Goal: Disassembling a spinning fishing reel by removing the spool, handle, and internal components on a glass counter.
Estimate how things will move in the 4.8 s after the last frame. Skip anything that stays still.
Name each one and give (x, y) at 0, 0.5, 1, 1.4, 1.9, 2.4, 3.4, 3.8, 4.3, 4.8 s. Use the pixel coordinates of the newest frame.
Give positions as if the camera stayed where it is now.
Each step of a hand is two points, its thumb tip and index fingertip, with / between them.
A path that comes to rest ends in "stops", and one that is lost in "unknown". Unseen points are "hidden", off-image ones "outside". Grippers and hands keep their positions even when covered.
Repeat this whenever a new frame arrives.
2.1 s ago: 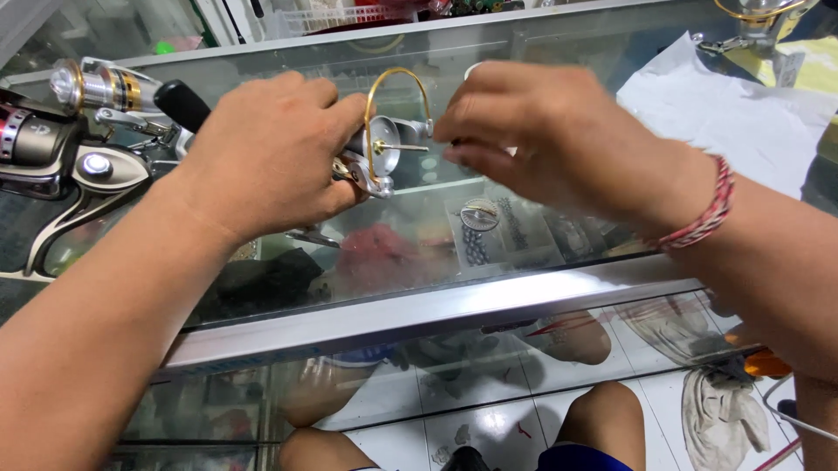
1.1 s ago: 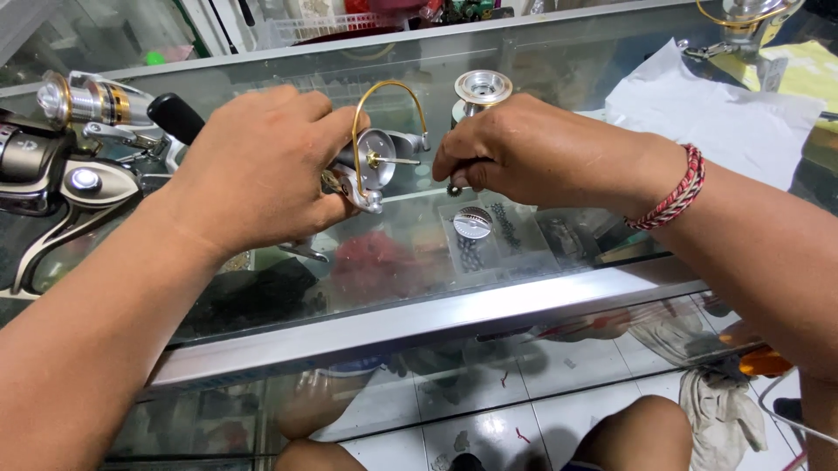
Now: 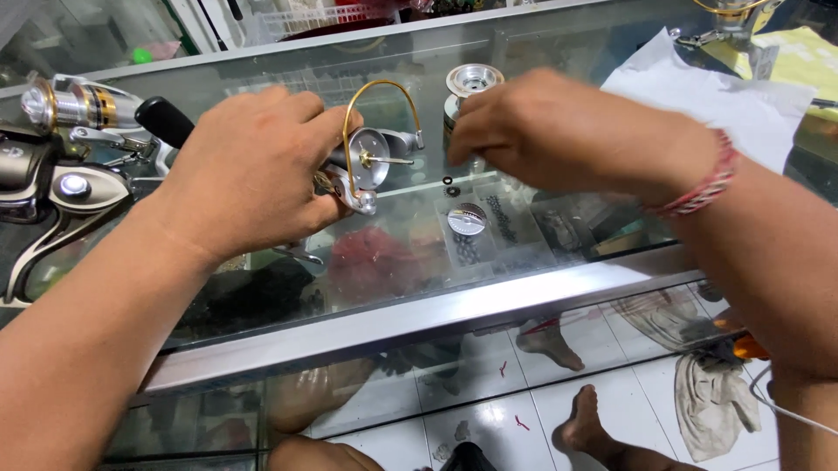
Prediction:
silver spinning reel body with gold bail: (343, 160) (363, 165) (359, 159) (367, 162) (370, 169) (353, 158) (358, 170) stops
crumpled white tissue wad: hidden (463, 102) (453, 114) (404, 161) (401, 163) (545, 105) hidden hidden hidden (581, 114)
small toothed metal washer: (453, 191) (453, 191) (453, 191) (453, 191) (453, 191) (453, 191) (456, 192) (446, 180) (430, 161) (422, 167)
left hand: (332, 194)/(348, 126) (364, 203)/(358, 134) (354, 199)/(334, 141) (358, 202)/(345, 138) (361, 206)/(345, 148) (336, 197)/(322, 150) (339, 204)/(335, 154) (340, 201)/(334, 157) (346, 206)/(334, 157) (343, 203)/(352, 141)
right hand: (491, 151)/(459, 166) (489, 124)/(453, 107) (476, 132)/(430, 110) (415, 159)/(401, 151) (426, 158)/(422, 162) (534, 120)/(530, 120) (464, 188)/(460, 198) (464, 199)/(471, 197) (432, 162)/(422, 157) (426, 157)/(413, 164)

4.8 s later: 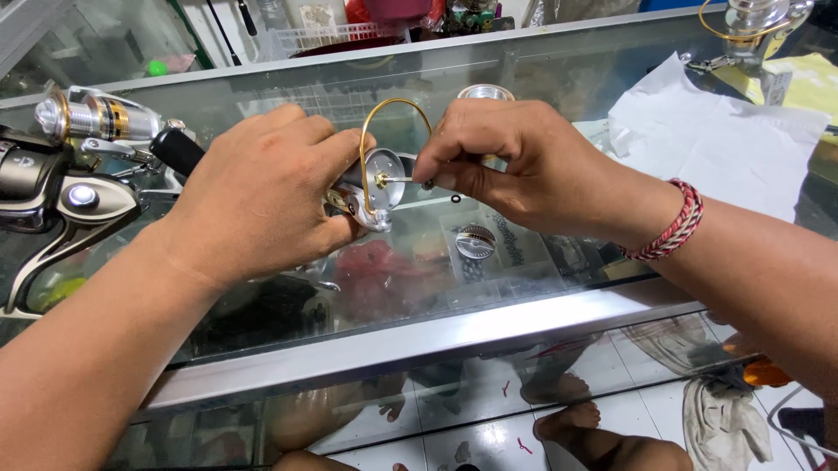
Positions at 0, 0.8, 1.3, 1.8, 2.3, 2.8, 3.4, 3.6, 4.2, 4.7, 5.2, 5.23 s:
small toothed metal washer: (428, 183) hidden hidden hidden (425, 183) (429, 188) (428, 186) (427, 186) (426, 184) (417, 181) (409, 181) (405, 178)
right hand: (432, 173)/(419, 179) (431, 179)/(413, 194) (433, 198)/(412, 190) (429, 185)/(416, 184) (429, 179)/(428, 177) (438, 177)/(423, 184) (462, 181)/(429, 176) (461, 178)/(431, 176) (436, 191)/(433, 173) (419, 187)/(429, 169) (439, 182)/(432, 146) (453, 140)/(452, 121)

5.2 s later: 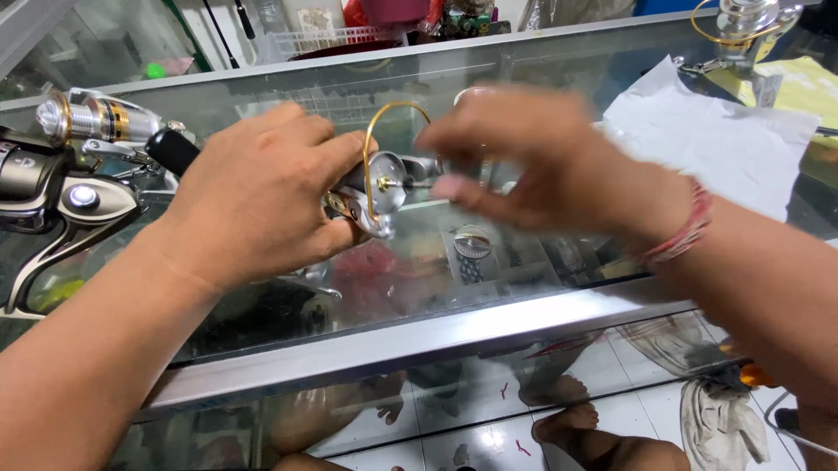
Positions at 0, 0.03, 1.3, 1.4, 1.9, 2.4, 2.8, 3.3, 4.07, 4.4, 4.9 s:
silver spinning reel body with gold bail: (360, 184) (359, 183) (342, 168) (336, 163) (350, 175) (350, 173) (353, 173) (358, 177) stops
silver and gold spool: (471, 102) (471, 102) (462, 95) (486, 97) (479, 146) (485, 124) stops
small toothed metal washer: (409, 184) (405, 181) hidden hidden hidden hidden hidden hidden hidden hidden (397, 172)
small black ring washer: (453, 201) (453, 201) (453, 201) (453, 201) (453, 201) (444, 188) (437, 176) (425, 159) hidden hidden (399, 172)
left hand: (344, 219)/(351, 162) (341, 218)/(348, 160) (378, 200)/(314, 192) (374, 196)/(315, 179) (368, 207)/(327, 164) (366, 207)/(325, 168) (369, 210)/(337, 161) (373, 211)/(345, 162) (379, 212)/(341, 167) stops
right hand: (437, 186)/(430, 150) (451, 145)/(451, 125) (466, 91)/(462, 48) (473, 110)/(469, 68) (468, 151)/(457, 127) (463, 196)/(463, 209) (447, 170)/(450, 170) (431, 157)/(422, 159) (432, 167)/(410, 161) (422, 172)/(406, 163) (428, 173)/(404, 157)

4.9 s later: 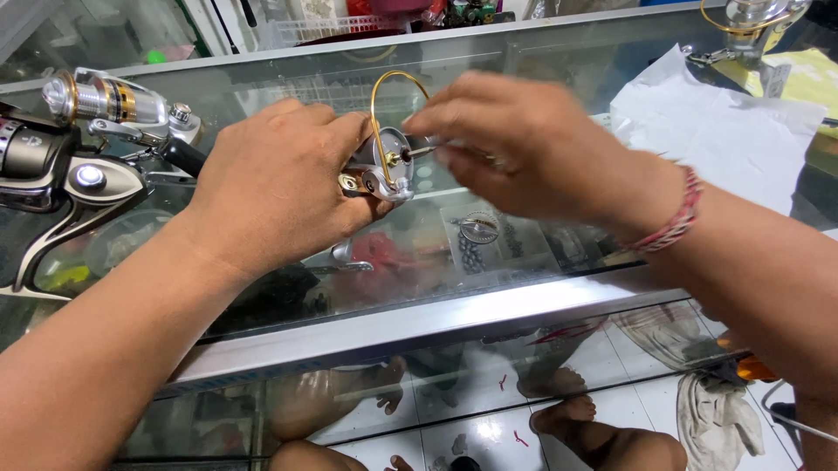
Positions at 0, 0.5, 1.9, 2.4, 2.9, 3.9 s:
silver spinning reel body with gold bail: (371, 162) (367, 160) (369, 159) (389, 190) (389, 191) (389, 201)
silver and gold spool: (501, 99) (501, 99) (460, 57) (456, 71) (449, 89) (444, 78)
small toothed metal washer: (405, 156) (400, 154) (410, 136) (426, 126) hidden hidden
small black ring washer: (407, 156) (402, 154) (413, 134) hidden hidden hidden
left hand: (388, 196)/(353, 151) (372, 199)/(347, 155) (411, 190)/(366, 194) (420, 176)/(382, 207) (422, 187)/(392, 208) (421, 188)/(395, 223)
right hand: (438, 154)/(415, 138) (492, 246)/(454, 221) (510, 31)/(498, 37) (507, 35)/(458, 20) (496, 74)/(445, 27) (485, 48)/(425, 24)

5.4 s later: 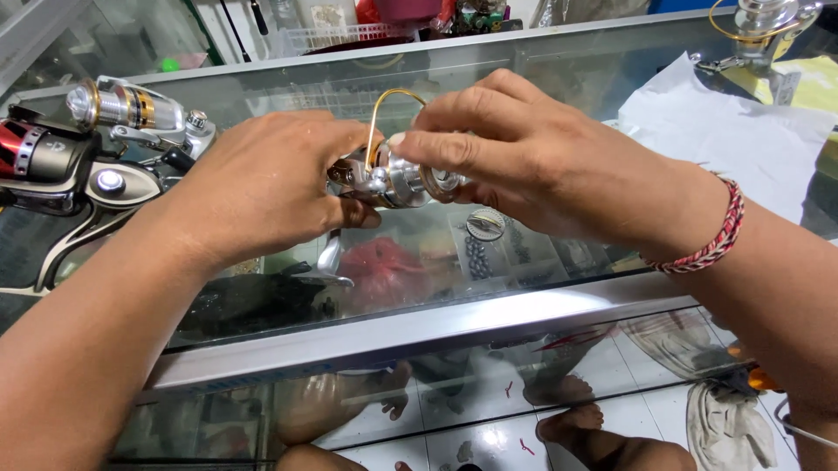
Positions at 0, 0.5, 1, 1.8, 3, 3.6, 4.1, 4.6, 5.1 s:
silver spinning reel body with gold bail: (351, 177) (350, 178) (355, 182) (372, 176) (374, 172) (376, 175) (374, 172) (375, 173) (382, 175)
round silver drag knob: (486, 224) (482, 227) (479, 229) (460, 162) (453, 156) (455, 159) (458, 155) (452, 161) (453, 167)
left hand: (369, 220)/(380, 173) (370, 224)/(380, 173) (383, 218)/(375, 165) (409, 227)/(375, 158) (413, 219)/(369, 159) (412, 218)/(369, 159) (415, 218)/(369, 159) (413, 216)/(367, 160) (421, 220)/(373, 162)
right hand: (450, 185)/(400, 150) (439, 228)/(440, 160) (494, 241)/(465, 224) (471, 164)/(445, 147) (470, 158)/(461, 166) (468, 148)/(459, 152) (481, 160)/(470, 164) (465, 163)/(464, 155) (474, 176)/(458, 155)

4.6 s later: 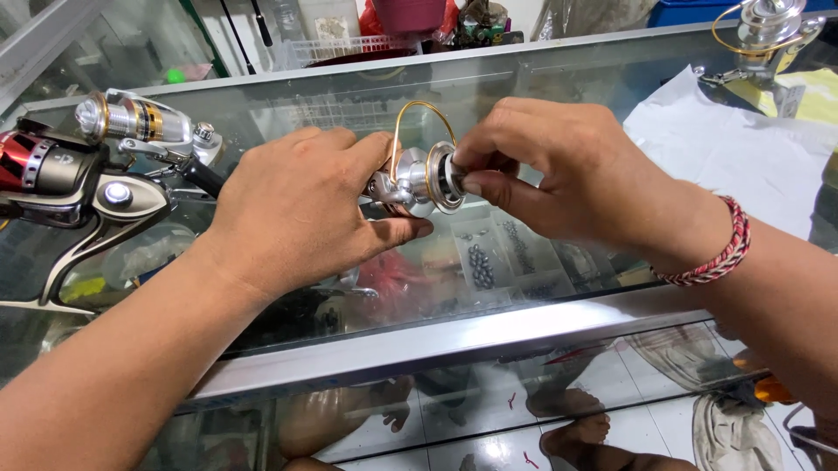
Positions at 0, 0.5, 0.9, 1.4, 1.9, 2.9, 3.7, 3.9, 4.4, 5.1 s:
left hand: (417, 227)/(370, 171) (425, 232)/(377, 173) (424, 234)/(377, 174) (424, 231)/(377, 172) (425, 232)/(380, 171) (423, 231)/(380, 173) (408, 230)/(386, 168) stops
right hand: (469, 175)/(469, 168) (479, 188)/(463, 168) (467, 169)/(499, 197) (465, 173)/(504, 197) (459, 178)/(489, 204) (463, 184)/(490, 190) (481, 182)/(472, 166) (479, 186)/(456, 185) (481, 176)/(478, 182) (475, 177)/(458, 176)

